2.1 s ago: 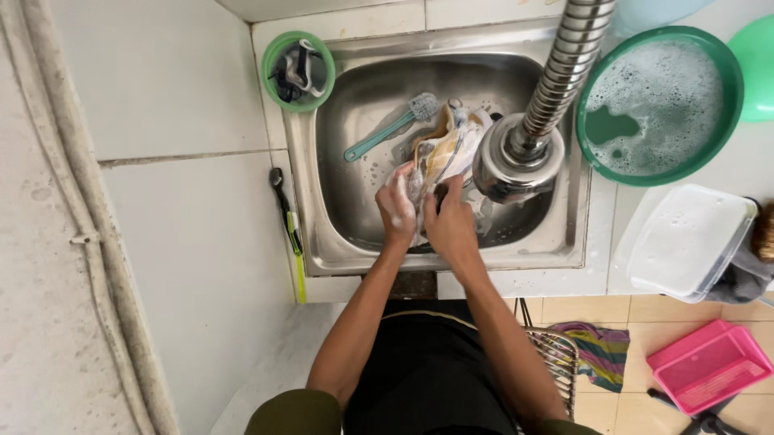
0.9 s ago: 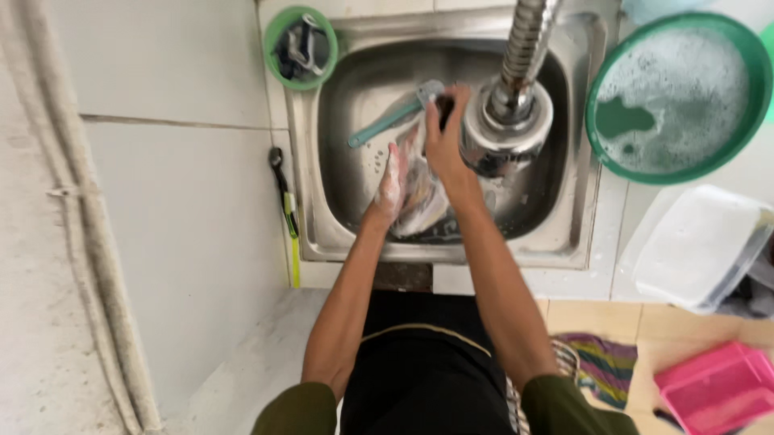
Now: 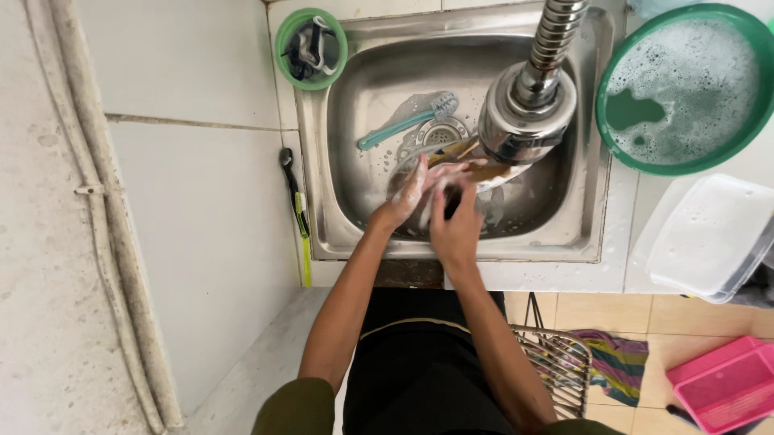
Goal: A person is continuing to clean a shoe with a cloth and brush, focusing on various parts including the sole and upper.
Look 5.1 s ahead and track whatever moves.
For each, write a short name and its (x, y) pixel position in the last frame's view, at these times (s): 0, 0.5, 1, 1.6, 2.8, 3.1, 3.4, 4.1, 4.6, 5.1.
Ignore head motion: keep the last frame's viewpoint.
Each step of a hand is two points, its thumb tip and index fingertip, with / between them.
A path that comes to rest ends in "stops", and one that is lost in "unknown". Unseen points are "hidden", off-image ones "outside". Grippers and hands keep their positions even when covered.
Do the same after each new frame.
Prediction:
white, tan and navy sneaker: (457, 175) (466, 178) (484, 185) (487, 181) (471, 175) (476, 175) (495, 187) (495, 216) (519, 222) (507, 218)
small black scrub brush: (451, 198) (505, 167) (494, 193) (524, 137) (563, 199) (573, 216) (718, 237) (526, 258) (538, 248) (571, 237)
left hand: (434, 164)/(469, 177) (473, 173)/(471, 163) (483, 173)/(494, 148) (500, 214)/(501, 170) (461, 169)/(460, 169) (469, 148)/(471, 143) (510, 196)/(529, 169) (587, 232)/(575, 229) (619, 209)/(580, 209) (573, 201)/(584, 182)
right hand: (440, 193)/(456, 183) (489, 173)/(518, 165) (490, 177)/(502, 171) (499, 151)/(505, 138) (463, 170)/(488, 148) (562, 208)/(594, 186) (692, 243)/(754, 234) (529, 271)/(517, 257) (534, 265)/(510, 251) (568, 257)/(548, 251)

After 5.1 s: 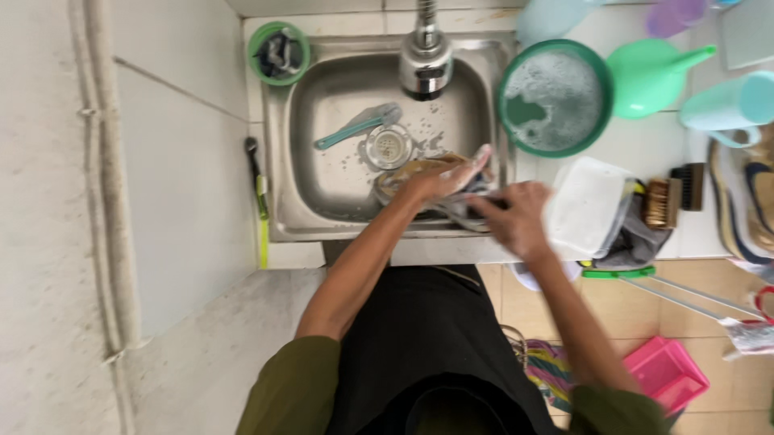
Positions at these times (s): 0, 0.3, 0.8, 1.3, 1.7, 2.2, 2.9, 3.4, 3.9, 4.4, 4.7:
white, tan and navy sneaker: (438, 191) (438, 198) (451, 185) (459, 151) (441, 150) (430, 135) (412, 152) (440, 144) (436, 145) (416, 168) (430, 157)
small black scrub brush: (486, 205) (491, 207) (473, 215) (469, 183) (469, 181) (471, 158) (454, 171) (479, 168) (438, 158) (456, 183) (493, 179)
left hand: (483, 170)/(494, 164) (484, 179)/(495, 166) (483, 149)/(485, 187) (397, 148)/(453, 146) (426, 155)/(431, 147) (445, 179)/(428, 140) (425, 187)/(412, 152) (461, 188)/(457, 149) (466, 200)/(456, 166) (463, 192)/(462, 139) (466, 186)/(471, 162)
right hand: (485, 223)/(470, 216) (481, 222)/(464, 214) (473, 223)/(451, 219) (460, 184)/(488, 168) (463, 172)/(474, 166) (458, 166)/(469, 151) (443, 176)/(448, 161) (466, 175)/(484, 147) (418, 177)/(445, 143) (436, 185)/(465, 158) (476, 176)/(488, 166)

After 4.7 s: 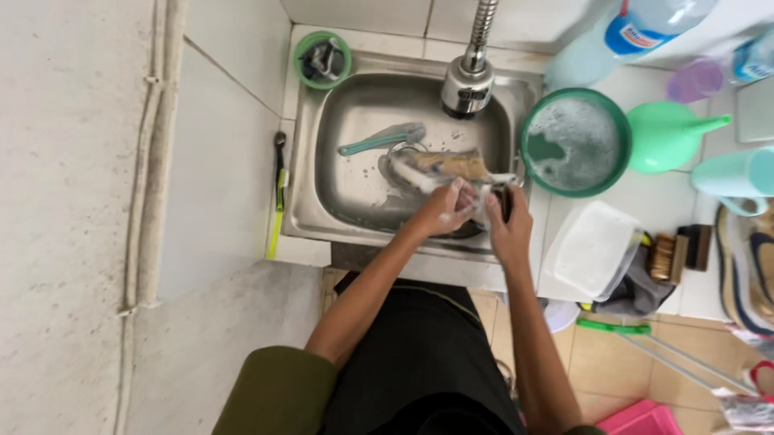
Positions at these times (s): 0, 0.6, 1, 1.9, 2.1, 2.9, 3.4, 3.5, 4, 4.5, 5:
white, tan and navy sneaker: (445, 175) (430, 178) (430, 183) (430, 197) (431, 193) (436, 196) (429, 198) (429, 194) (426, 187) (449, 178) (407, 158)
small black scrub brush: (503, 203) (475, 226) (427, 225) (491, 201) (469, 221) (489, 199) (500, 219) (496, 214) (460, 198) (469, 212) (437, 182)
left hand: (476, 207)/(484, 184) (484, 180)/(482, 179) (478, 205)/(474, 207) (468, 204)/(481, 181) (458, 192)/(469, 191) (470, 192)/(469, 180) (488, 219)/(467, 207) (473, 211)/(459, 210) (386, 199)/(389, 215) (420, 179)/(414, 161) (375, 140)/(374, 114)
right hand: (487, 198)/(499, 190) (459, 234)/(456, 209) (429, 236)/(418, 229) (452, 242)/(445, 227) (463, 235)/(454, 219) (451, 237)/(454, 222) (492, 221)/(495, 197) (485, 225)/(496, 203) (433, 209)/(426, 196) (432, 232)/(454, 187) (405, 187)/(415, 166)

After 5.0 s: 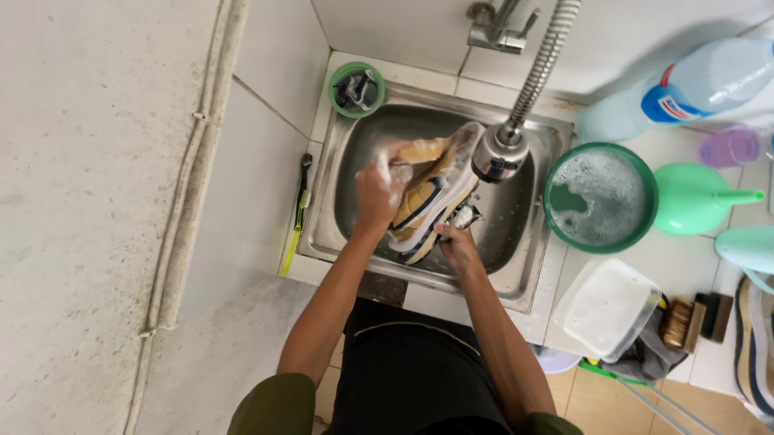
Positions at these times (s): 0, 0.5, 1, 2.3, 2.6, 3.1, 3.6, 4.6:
white, tan and navy sneaker: (435, 193) (447, 219) (446, 212) (434, 214) (419, 209) (415, 203) (420, 197) (407, 201)
small black scrub brush: (462, 219) (483, 230) (505, 242) (492, 210) hidden hidden hidden (439, 191)
left hand: (407, 174)/(410, 150) (463, 248)/(469, 252) (454, 227)/(443, 228) (425, 192)/(423, 192) (413, 189)/(408, 188) (407, 197)/(401, 192) (409, 189)/(406, 178) (419, 197)/(412, 193)
right hand: (430, 221)/(441, 199) (467, 243)/(476, 244) (482, 238)/(498, 239) (491, 210)/(496, 201) (443, 194)/(452, 187) (437, 188)/(444, 184) (403, 197)/(406, 193) (446, 167)/(451, 172)

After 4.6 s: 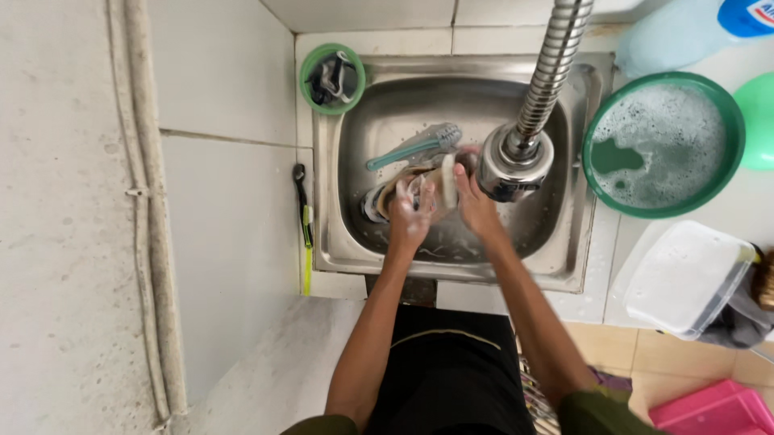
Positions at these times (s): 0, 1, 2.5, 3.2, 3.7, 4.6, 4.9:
white, tan and navy sneaker: (417, 193) (419, 190) (436, 205) (430, 199) (423, 193) (421, 179) (423, 180)
small black scrub brush: (450, 181) hidden (483, 207) (477, 192) (473, 182) (418, 184) (400, 184)
left hand: (430, 188)/(422, 183) (417, 196)/(398, 176) (459, 196)/(452, 179) (408, 184)/(417, 182) (413, 185)/(390, 160) (397, 172)/(393, 161) (393, 178)/(384, 169)
right hand: (452, 156)/(462, 152) (457, 181)/(459, 183) (462, 227)/(492, 192) (427, 181)/(435, 166) (463, 181)/(467, 173) (459, 155)/(457, 150) (430, 135)/(423, 138)

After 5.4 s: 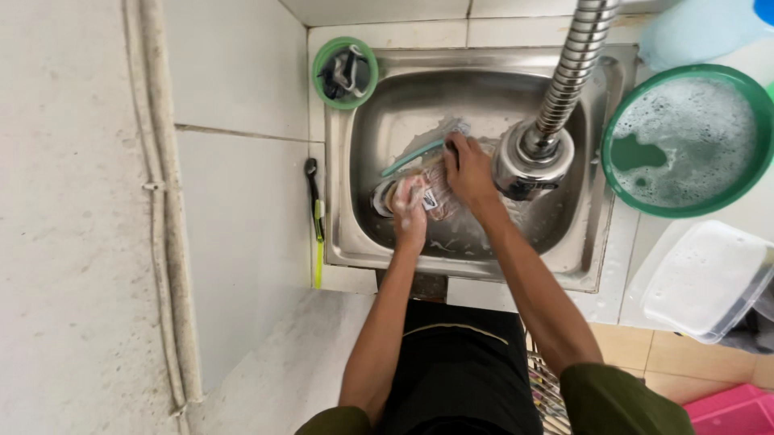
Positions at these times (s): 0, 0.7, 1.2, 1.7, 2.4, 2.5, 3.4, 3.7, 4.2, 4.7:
white, tan and navy sneaker: (429, 193) (429, 183) (430, 174) (423, 189) (433, 210) (432, 214) (436, 190) (428, 197) (434, 196) (452, 211)
small black scrub brush: (451, 153) hidden hidden (497, 228) stops
left hand: (422, 177)/(407, 171) (415, 173)/(414, 166) (441, 182)/(416, 154) (500, 180)/(484, 184) (484, 171)/(497, 158) (479, 161)/(488, 151) (468, 213)/(461, 201) (448, 157)/(456, 166) (445, 197)/(434, 203) (457, 214)/(431, 221)
right hand: (430, 156)/(432, 144) (431, 162)/(438, 160) (474, 149)/(491, 136) (492, 190)/(490, 181) (469, 40)/(500, 40) (465, 98)/(482, 79) (463, 173)/(463, 176) (465, 177)/(459, 179) (469, 189)/(445, 202) (478, 198)/(450, 208)

